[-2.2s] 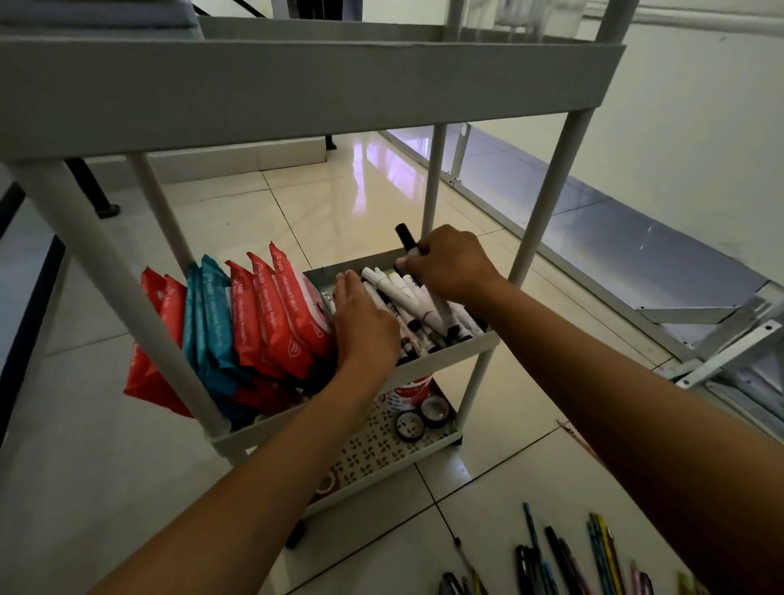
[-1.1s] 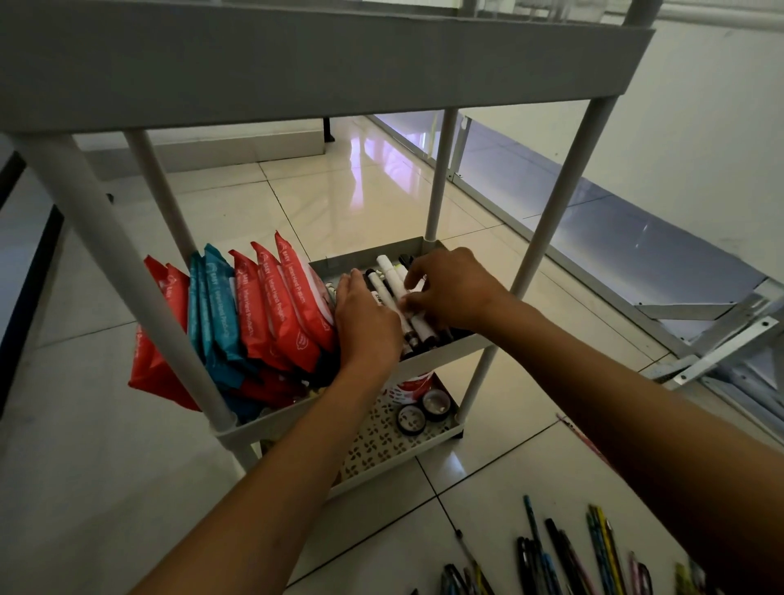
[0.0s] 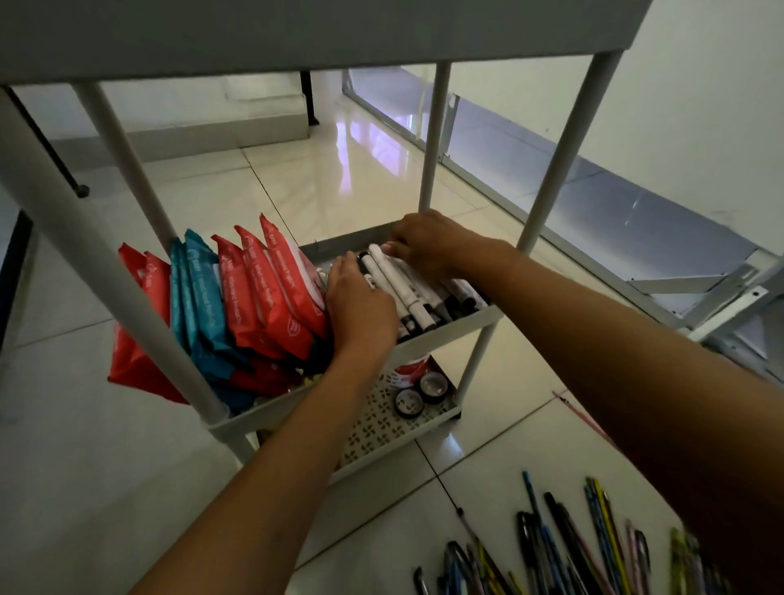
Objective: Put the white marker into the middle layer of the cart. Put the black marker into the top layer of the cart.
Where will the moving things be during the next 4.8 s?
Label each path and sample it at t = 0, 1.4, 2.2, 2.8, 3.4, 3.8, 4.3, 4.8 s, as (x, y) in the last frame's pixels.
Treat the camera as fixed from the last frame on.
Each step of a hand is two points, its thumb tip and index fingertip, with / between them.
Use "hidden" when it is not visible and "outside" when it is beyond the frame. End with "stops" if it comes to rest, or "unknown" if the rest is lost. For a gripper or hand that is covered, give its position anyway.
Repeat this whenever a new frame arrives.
left hand: (364, 294)/(345, 244) outside outside outside outside outside outside (469, 592)/outside
right hand: (383, 242)/(395, 245) outside (454, 591)/(449, 589) outside outside outside outside outside

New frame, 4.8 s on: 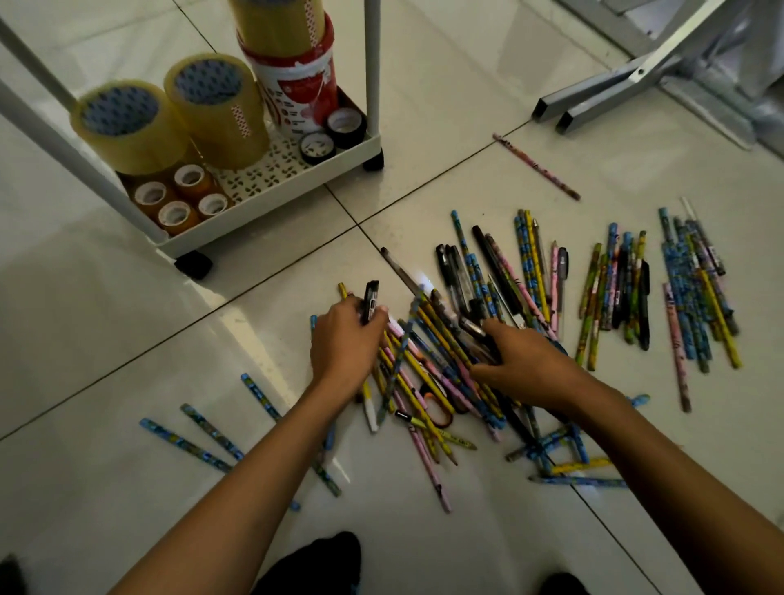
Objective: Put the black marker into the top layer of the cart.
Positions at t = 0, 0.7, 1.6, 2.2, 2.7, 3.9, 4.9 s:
bunch of black pens: (366, 317) (395, 268) (386, 272) (394, 280) (471, 295) (396, 313) (372, 346)
bunch of black pens: (484, 343) (537, 312) (449, 273) (492, 256) (579, 291) (536, 344) (511, 368)
left hand: (382, 297)/(380, 321) (412, 256)/(401, 283) (399, 246)/(412, 284) (417, 254)/(416, 278) (493, 295)/(468, 314) (420, 286)/(431, 300) (405, 320)/(406, 338)
right hand: (466, 366)/(474, 342) (516, 305)/(523, 319) (440, 286)/(455, 275) (479, 255)/(481, 268) (571, 252)/(559, 263) (515, 361)/(520, 352) (499, 393)/(507, 369)

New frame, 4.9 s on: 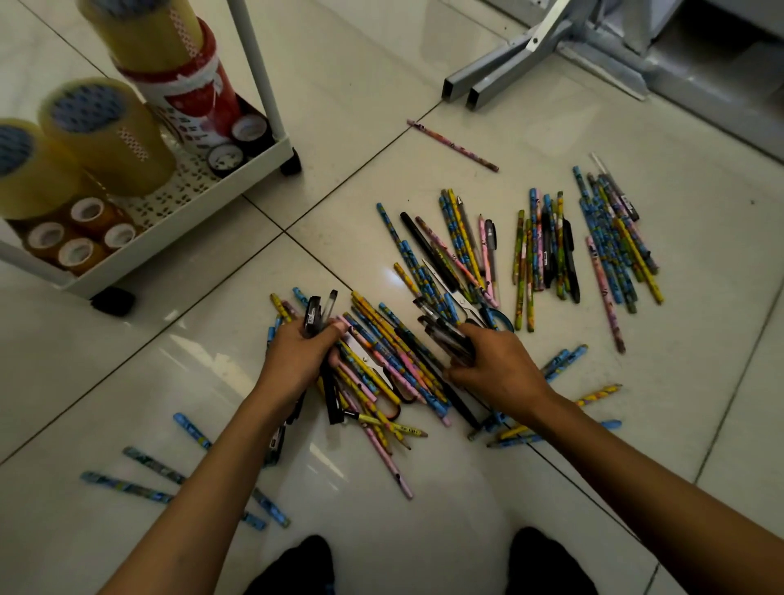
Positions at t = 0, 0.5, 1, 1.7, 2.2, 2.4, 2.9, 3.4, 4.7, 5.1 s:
bunch of black pens: (312, 350) (322, 349) (390, 241) (412, 225) (476, 230) (477, 235) (489, 235) (490, 221) (523, 222) (527, 216)
bunch of black pens: (453, 343) (436, 364) (507, 303) (601, 279) (579, 254) (579, 259) (603, 252) (548, 232) (639, 187) (623, 185)
left hand: (341, 317)/(346, 335) (347, 321)/(350, 351) (406, 232)/(400, 247) (435, 213)/(414, 231) (503, 225)/(477, 231) (501, 231)/(484, 235) (511, 224)/(491, 244) (509, 210)/(499, 237) (562, 193)/(554, 214) (561, 180)/(558, 201)
right hand: (445, 370)/(450, 345) (439, 380)/(449, 362) (486, 310)/(497, 323) (578, 259)/(577, 269) (565, 255)/(578, 250) (564, 259)/(575, 260) (574, 245)/(582, 256) (536, 242)/(554, 246) (624, 190)/(635, 190) (610, 187)/(624, 189)

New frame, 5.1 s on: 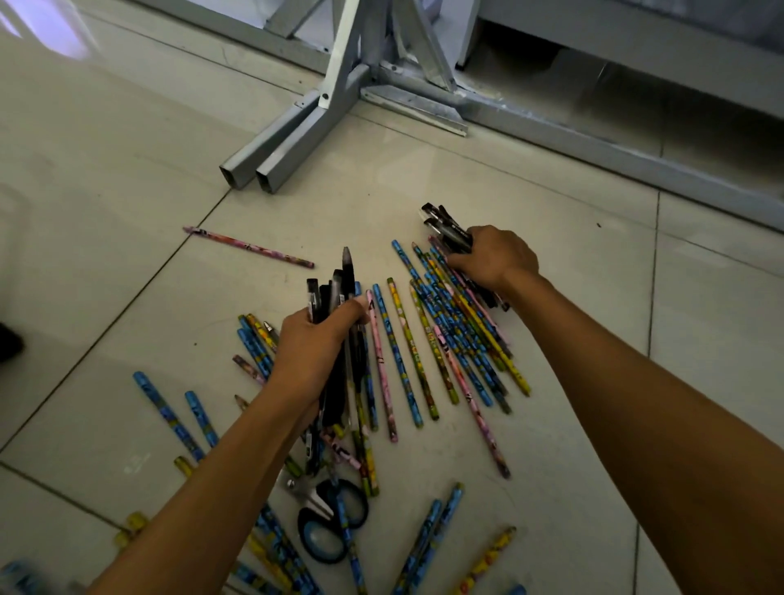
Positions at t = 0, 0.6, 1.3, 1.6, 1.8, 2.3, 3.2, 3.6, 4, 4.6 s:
bunch of black pens: (333, 350) (177, 366) outside outside outside outside (13, 447) outside outside outside
bunch of black pens: (462, 248) (326, 320) (94, 382) (45, 400) (14, 422) (48, 435) (277, 328) (235, 324) (56, 438) outside
left hand: (363, 290)/(369, 315) (172, 313)/(194, 340) outside outside outside outside (58, 420)/(54, 438) outside/(9, 455) outside outside
right hand: (447, 255)/(466, 249) (276, 285)/(281, 308) (27, 374)/(34, 396) outside outside outside/(33, 419) (271, 356)/(295, 337) (195, 354)/(213, 348) outside/(45, 431) outside

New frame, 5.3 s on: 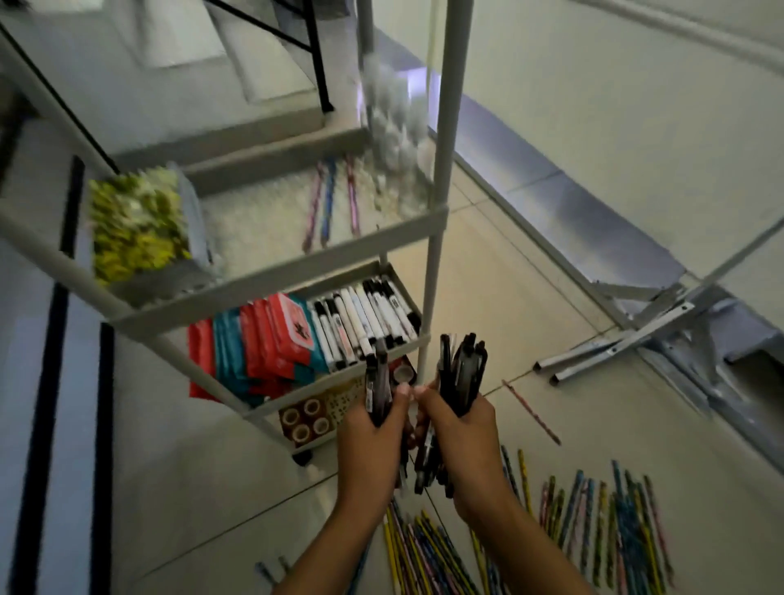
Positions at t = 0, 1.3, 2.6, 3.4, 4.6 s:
bunch of black pens: (381, 395) hidden outside outside outside
bunch of black pens: (453, 395) outside outside outside outside
right hand: (418, 386)/(416, 394) outside outside outside outside

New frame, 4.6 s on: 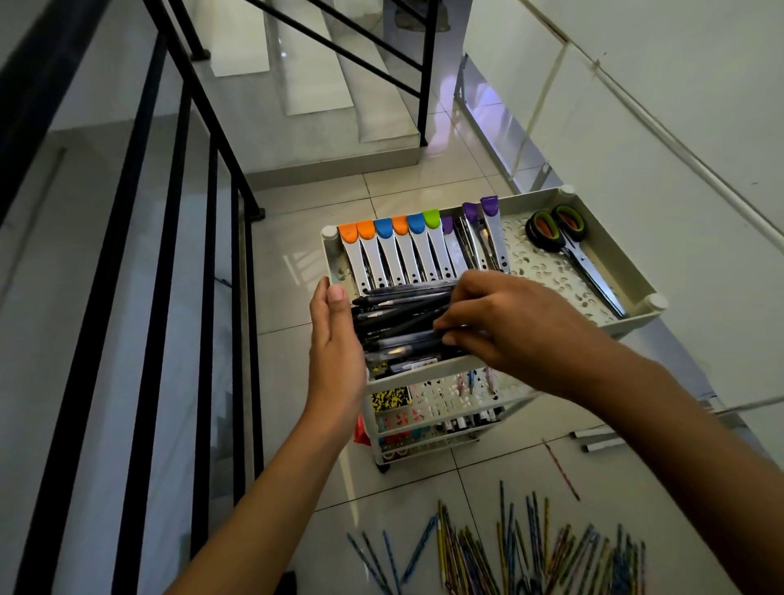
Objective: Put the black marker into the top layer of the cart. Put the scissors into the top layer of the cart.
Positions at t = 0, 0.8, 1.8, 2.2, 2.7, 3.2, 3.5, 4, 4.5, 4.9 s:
bunch of black pens: (410, 317) (415, 315) (426, 311) (426, 311) hidden hidden hidden hidden hidden hidden
bunch of black pens: (416, 346) (424, 341) (437, 340) (437, 340) hidden hidden hidden hidden hidden hidden
scissors with blue and black handles: hidden hidden (526, 579) (526, 579) (526, 579) (526, 579) (538, 574) (520, 561) (447, 544) (452, 550)
left hand: (331, 285)/(323, 269) (334, 288)/(327, 269) (337, 288)/(326, 270) (395, 480)/(404, 475) (529, 579)/(530, 576) (521, 563)/(524, 558) (519, 563)/(525, 555) (516, 558)/(519, 556) (450, 552)/(454, 553) (463, 565)/(460, 559)
right hand: (441, 337)/(425, 318) (476, 304)/(456, 294) (523, 316)/(519, 304) (673, 525)/(659, 509) outside (543, 593)/(548, 589) (553, 587)/(555, 587) (534, 577)/(535, 569) outside outside

